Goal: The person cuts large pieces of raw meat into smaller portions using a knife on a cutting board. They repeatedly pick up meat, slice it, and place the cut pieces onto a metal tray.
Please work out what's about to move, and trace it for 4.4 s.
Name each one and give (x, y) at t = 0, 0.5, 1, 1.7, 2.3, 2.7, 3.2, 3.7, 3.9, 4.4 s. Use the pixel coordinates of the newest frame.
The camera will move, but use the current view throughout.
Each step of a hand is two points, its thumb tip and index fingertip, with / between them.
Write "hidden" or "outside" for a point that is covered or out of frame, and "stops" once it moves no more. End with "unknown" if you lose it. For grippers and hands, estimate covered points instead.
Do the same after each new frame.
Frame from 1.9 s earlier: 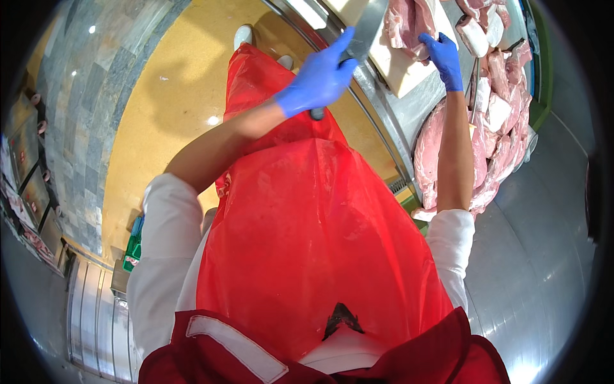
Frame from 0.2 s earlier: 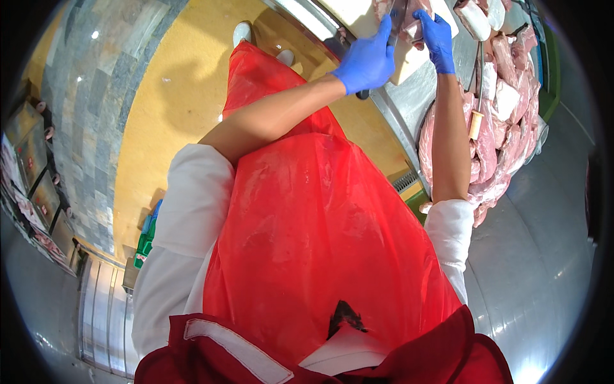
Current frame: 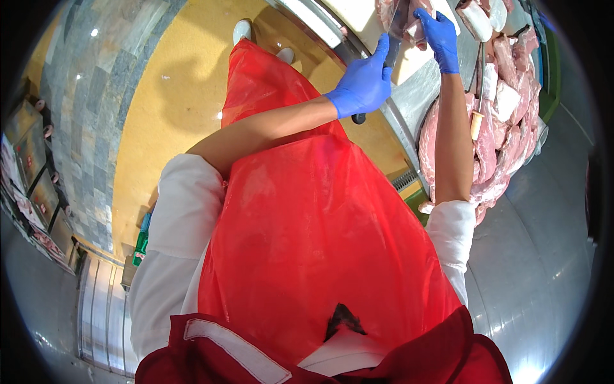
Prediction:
large black-handled knife: (390, 53) (394, 61) (404, 61) (354, 68) (403, 8) (408, 5) (411, 9) (390, 74) (395, 62) (390, 78)
large pink pork loin piece: (405, 19) (409, 17) (414, 14) (422, 9) (419, 8) (414, 7) (409, 3) (408, 6) stops
left hand: (388, 72)/(381, 35) (391, 81)/(384, 44) (406, 75)/(393, 39) (337, 85)/(347, 52) (400, 28)/outside (409, 23)/outside (407, 25)/outside (376, 101)/(384, 61) (381, 81)/(390, 41) (375, 106)/(382, 65)
right hand: (417, 13)/(422, 19) (423, 13)/(425, 19) (429, 11)/(429, 19) (453, 22)/(448, 23) outside/(445, 9) outside/(438, 10) outside/(429, 9) outside/(432, 12) (439, 3)/(431, 9) (435, 2)/(427, 15)

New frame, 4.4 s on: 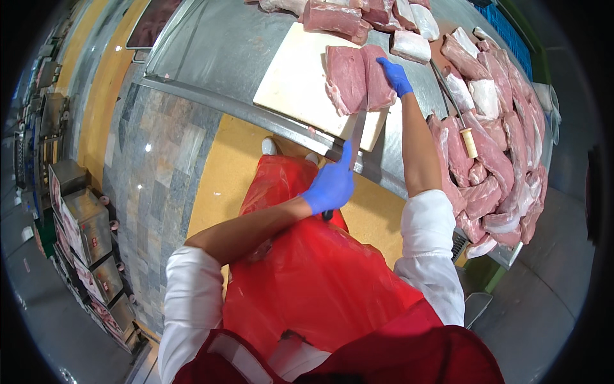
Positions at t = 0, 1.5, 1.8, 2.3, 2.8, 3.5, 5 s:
large black-handled knife: (353, 149) (188, 137) (159, 136) (162, 138) (142, 107) (150, 138) (291, 76)
large pink pork loin piece: (360, 79) (286, 43) outside hidden hidden hidden hidden
short pink pork loin piece: (332, 18) (332, 18) (332, 18) (332, 18) (332, 18) (331, 18) (329, 78)
left hand: (349, 177)/(344, 142) (189, 151)/(183, 137) (162, 149)/(156, 139) (164, 148)/(159, 141) (149, 110)/(153, 110) (157, 142)/(158, 141) (282, 91)/(287, 70)
right hand: (375, 58)/(381, 73) (312, 7)/(290, 3) outside (247, 64)/(246, 65) (343, 76)/(341, 76) (331, 20)/(329, 3) (326, 73)/(338, 55)

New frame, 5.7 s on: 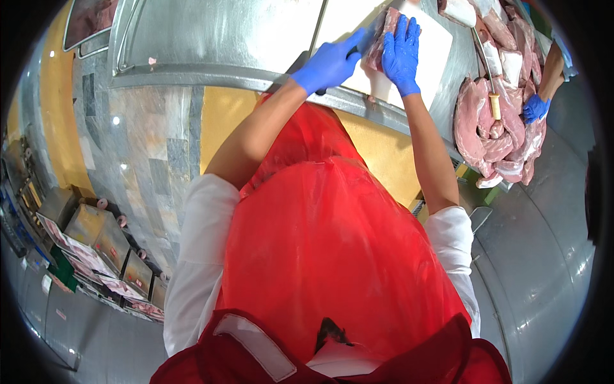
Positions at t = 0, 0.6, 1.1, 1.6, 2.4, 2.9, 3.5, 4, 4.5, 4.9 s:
large black-handled knife: (361, 45) (350, 75) (351, 75) (366, 67) (370, 91) (372, 97) (377, 90) (296, 127) (277, 105) (286, 94)
short pink pork loin piece: (388, 41) (390, 47) (385, 56) (387, 57) (385, 52) (385, 49) (386, 40) (387, 39) (396, 44) (397, 47)
left hand: (358, 58)/(362, 32) (350, 86)/(341, 94) (352, 78)/(337, 82) (373, 75)/(356, 79) (373, 100)/(358, 102) (373, 106)/(358, 107) (378, 99)/(364, 97) (284, 143)/(277, 153) (272, 124)/(274, 134) (281, 116)/(281, 117)
right hand: (386, 34)/(400, 16) (394, 37)/(403, 20) (396, 35)/(408, 20) (392, 32)/(407, 17) (393, 31)/(409, 18) (392, 28)/(413, 19) (392, 23)/(412, 16) (380, 36)/(406, 13) (427, 42)/(411, 36) (413, 62)/(410, 53)

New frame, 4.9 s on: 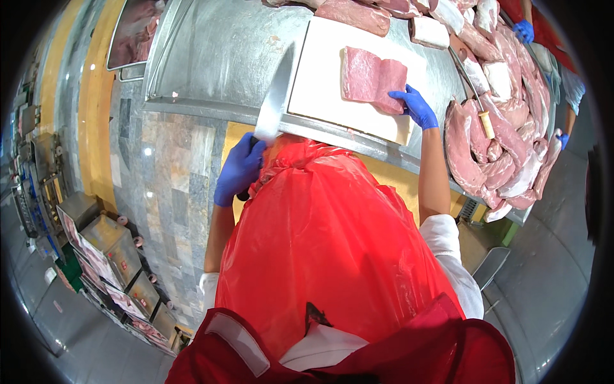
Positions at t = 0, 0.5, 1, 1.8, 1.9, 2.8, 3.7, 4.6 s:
large black-handled knife: (268, 125) (364, 104) (369, 106) (365, 119) (361, 128) (289, 164) (190, 167) (251, 107)
short pink pork loin piece: (374, 81) (369, 79) (364, 77) (364, 77) (363, 77) (365, 79) (90, 15) hidden
left hand: (263, 143)/(265, 144) (361, 125)/(355, 95) (369, 124)/(365, 97) (358, 147)/(361, 121) (354, 159)/(358, 129) (291, 190)/(276, 167) (199, 186)/(183, 170) (250, 130)/(251, 120)
right hand: (390, 92)/(391, 86) (388, 89)/(386, 88) (380, 86)/(378, 84) (380, 83)/(379, 83) (380, 84)/(378, 85) (389, 94)/(384, 88) (107, 23)/(104, 33) (360, 56)/(362, 51)

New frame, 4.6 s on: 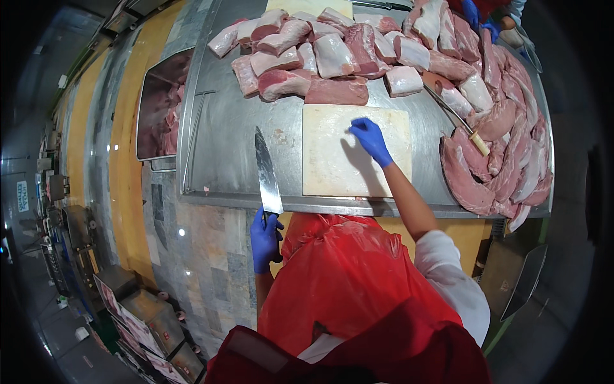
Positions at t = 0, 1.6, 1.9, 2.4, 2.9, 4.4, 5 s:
large black-handled knife: (271, 197) (250, 221) (253, 207) (263, 198) (320, 169) (333, 167) (342, 185)
fat-capped pork loin piece: (333, 56) (325, 58) (343, 114) (360, 150) stops
left hand: (273, 217)/(273, 208) (258, 241)/(255, 231) (258, 223)/(256, 215) (264, 215)/(263, 205) (319, 182)/(315, 163) (333, 168)/(330, 175) (344, 191)/(342, 198)
right hand: (350, 130)/(352, 123) (327, 69)/(340, 54) (365, 94)/(336, 80) (352, 156)/(368, 126) (358, 140)/(370, 119) (360, 135)/(369, 115) (362, 133)/(374, 115)

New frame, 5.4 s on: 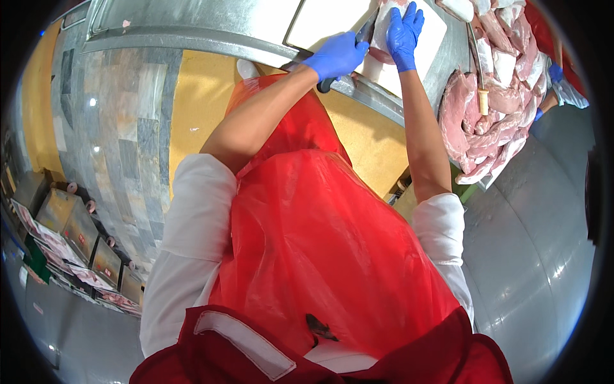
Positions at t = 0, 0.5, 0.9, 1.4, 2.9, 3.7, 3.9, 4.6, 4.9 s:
large black-handled knife: (363, 36) (363, 52) (366, 59) (370, 69) (375, 48) (262, 78) (258, 56) (360, 22) (393, 21)
fat-capped pork loin piece: (390, 31) (388, 30) (384, 30) (382, 28) (387, 14) (393, 16) (393, 18) (405, 26) (401, 25)
left hand: (365, 49)/(350, 54) (372, 60)/(364, 63) (373, 66)/(362, 67) (375, 77)/(365, 79) (388, 50)/(377, 56) (260, 98)/(258, 108) (254, 79)/(253, 91) (355, 33)/(346, 34) (394, 27)/(381, 22)
right hand: (391, 15)/(410, 7) (390, 14)/(408, 7) (389, 11)/(408, 4) (389, 12)/(409, 6) (385, 11)/(411, 1) (369, 13)/outside (390, 14)/outside (424, 27)/(426, 33) (420, 23)/(426, 29)

